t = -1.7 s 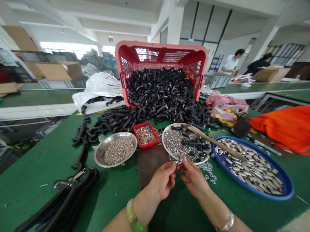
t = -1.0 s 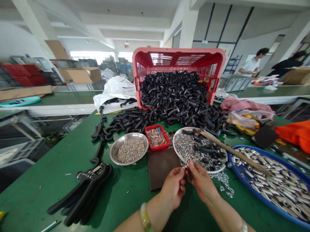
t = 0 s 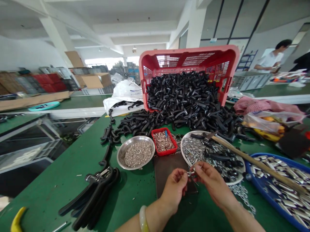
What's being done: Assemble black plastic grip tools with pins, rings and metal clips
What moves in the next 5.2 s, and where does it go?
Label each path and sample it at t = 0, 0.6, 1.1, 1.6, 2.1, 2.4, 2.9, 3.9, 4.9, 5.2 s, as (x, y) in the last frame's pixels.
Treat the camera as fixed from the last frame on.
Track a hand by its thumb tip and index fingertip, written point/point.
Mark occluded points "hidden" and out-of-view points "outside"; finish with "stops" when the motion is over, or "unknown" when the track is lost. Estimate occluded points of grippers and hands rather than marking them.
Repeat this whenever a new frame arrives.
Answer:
silver metal spring: hidden hidden hidden hidden (243, 202) (220, 186) (198, 178) (187, 173) stops
left hand: (186, 171)/(186, 176) (192, 179)/(188, 182) (206, 200)/(210, 197) (227, 197)/(230, 196) (223, 195)/(223, 196) (207, 180)/(209, 187) (192, 177)/(192, 182) (155, 142)/(154, 142) (169, 123)/(168, 121) (169, 121)/(167, 118)
right hand: (195, 165)/(193, 167) (200, 181)/(197, 181) (282, 159)/(293, 166) (268, 184)/(260, 176) (241, 192)/(236, 188) (223, 185)/(218, 180) (199, 174)/(196, 173) (186, 166)/(187, 162) stops

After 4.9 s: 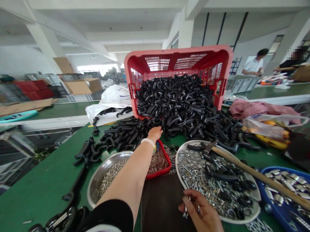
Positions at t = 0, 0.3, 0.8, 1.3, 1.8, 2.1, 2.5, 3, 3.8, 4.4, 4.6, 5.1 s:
black plastic grip handle with adjuster slot: hidden (158, 128) (160, 120) (171, 195) (167, 199) outside outside outside outside outside outside outside
silver metal spring: (186, 211) (185, 212) (188, 213) (181, 215) (182, 215) (167, 224) (165, 228) (170, 210) (159, 208) (153, 207) (150, 207) (161, 207)
left hand: (162, 132)/(161, 130) (161, 131)/(160, 126) (163, 123)/(160, 119) (169, 186)/(173, 179) (170, 214)/(168, 196) (178, 231)/(173, 216) outside/(175, 224) (160, 210)/(173, 227) (159, 201)/(166, 224) (155, 200)/(164, 214) (158, 204)/(165, 213) (158, 202)/(164, 209)
right hand: (186, 197)/(185, 192) (185, 198)/(184, 192) (186, 199)/(184, 192) (182, 203)/(183, 196) (184, 208)/(186, 194) (170, 215)/(171, 197) (166, 216)/(165, 206) (184, 186)/(182, 190) (187, 213)/(193, 210) (156, 218)/(161, 205) (154, 230)/(160, 209) (231, 192)/(222, 183)

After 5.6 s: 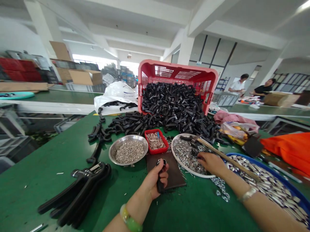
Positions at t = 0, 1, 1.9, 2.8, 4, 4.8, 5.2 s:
black plastic grip handle with adjuster slot: (160, 177) (156, 177) (155, 160) (157, 163) (162, 167) stops
silver metal spring: (164, 162) (157, 156) (154, 153) (157, 154) (170, 167) stops
black-knobbed adjustment screw: hidden (157, 187) hidden hidden (165, 174) stops
left hand: (162, 159)/(165, 164) (151, 166)/(160, 170) (161, 155)/(157, 159) (169, 166)/(161, 161) (157, 142)/(156, 142) (166, 160)/(164, 160) (167, 161)/(163, 161)
right hand: (199, 159)/(197, 158) (165, 183)/(156, 175) (164, 154)/(165, 166) (165, 159)/(167, 175) (190, 170)/(188, 168) (192, 171)/(189, 168) (192, 171)/(189, 169)

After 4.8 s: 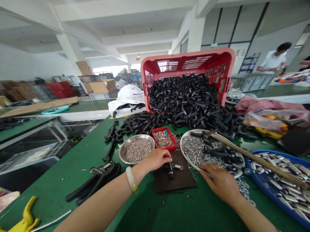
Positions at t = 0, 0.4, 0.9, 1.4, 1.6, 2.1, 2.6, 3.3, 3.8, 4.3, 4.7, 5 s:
wooden-handled hammer: (256, 159) (256, 159) (250, 154) (249, 154) (228, 169) (205, 180) (223, 170) (243, 160) stops
black plastic grip handle with adjuster slot: (166, 167) (166, 167) (166, 168) (164, 167) (165, 166) (164, 166) (163, 162) (166, 171) (167, 175) (166, 174) (172, 182) (176, 202)
black plastic grip lever handle: (110, 152) (110, 152) (110, 152) (110, 152) (110, 152) (110, 152) (110, 152) (110, 152) (110, 154) (95, 134) (153, 190) (162, 196)
silver metal spring: (178, 167) (178, 167) (178, 167) (178, 167) (178, 167) (178, 167) (176, 158) (174, 160) (175, 159) (177, 158) (178, 156) (179, 165)
left hand: (172, 160)/(171, 160) (173, 161)/(170, 160) (172, 180)/(171, 159) (171, 178)/(166, 162) (171, 179)/(166, 163) (170, 179)/(165, 163) (171, 172)/(163, 159) (161, 148)/(156, 147) (105, 161)/(112, 157) (95, 137)/(93, 135) (152, 163)/(160, 169) (162, 157)/(172, 159)
right hand: (203, 172)/(201, 169) (203, 172)/(201, 169) (241, 150)/(243, 152) (235, 151)/(236, 153) (223, 172)/(216, 158) (211, 186)/(199, 166) unknown

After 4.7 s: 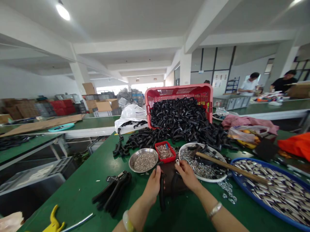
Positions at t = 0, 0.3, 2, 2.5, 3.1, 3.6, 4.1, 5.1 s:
black plastic grip handle with adjuster slot: (174, 181) (177, 189) (176, 179) (169, 175) (168, 178) stops
black plastic grip lever handle: (161, 187) (168, 188) (170, 174) (167, 165) (168, 166) (168, 166) (168, 166) (171, 167)
silver metal spring: (177, 162) (178, 166) hidden hidden (178, 174) stops
left hand: (160, 166)/(165, 172) (167, 160)/(173, 164) (170, 161)/(171, 163) (178, 183)/(167, 165) (168, 160)/(165, 156) (164, 154)/(163, 155) (169, 169)/(168, 170) (172, 169)/(171, 171)
right hand: (176, 165)/(176, 167) (178, 169)/(178, 170) (175, 159)/(174, 168) (170, 161)/(170, 167) (168, 153)/(168, 152) (173, 150)/(171, 153) (182, 169)/(179, 171) (181, 170)/(180, 172)

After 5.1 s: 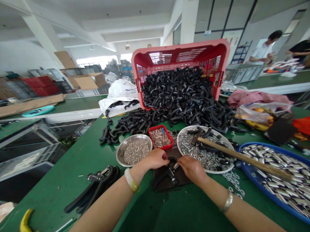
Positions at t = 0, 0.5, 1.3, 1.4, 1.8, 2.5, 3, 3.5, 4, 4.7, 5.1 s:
wooden-handled hammer: (239, 157) (239, 157) (239, 157) (239, 157) (240, 158) (227, 184) (236, 166) (225, 167) stops
black plastic grip lever handle: (168, 163) (168, 162) (166, 164) (167, 164) (169, 163) (167, 164) (161, 165) (159, 167) (157, 162) stops
small blue-handled tool: (162, 131) (162, 131) (162, 131) (162, 131) (162, 131) (162, 131) (162, 131) (162, 131) (162, 131) (177, 146) (179, 152)
silver metal spring: (176, 166) (176, 166) (176, 168) (175, 169) (176, 168) (176, 167) (176, 168) (169, 163) (170, 162) (169, 162) hidden
left hand: (168, 162)/(167, 163) (169, 163)/(167, 163) (175, 192)/(169, 168) (175, 192)/(169, 168) (178, 191)/(171, 158) (177, 190)/(170, 158) (174, 188)/(168, 166) (162, 155)/(158, 164) (162, 164)/(159, 154) stops
right hand: (179, 162)/(178, 163) (180, 162)/(178, 165) (183, 168)/(177, 165) (187, 167)/(180, 163) (225, 153)/(223, 149) (225, 183)/(212, 168) (209, 158)/(201, 149) (173, 161)/(171, 162) (161, 138)/(162, 137) (169, 150)/(169, 150) (170, 158)/(171, 157)

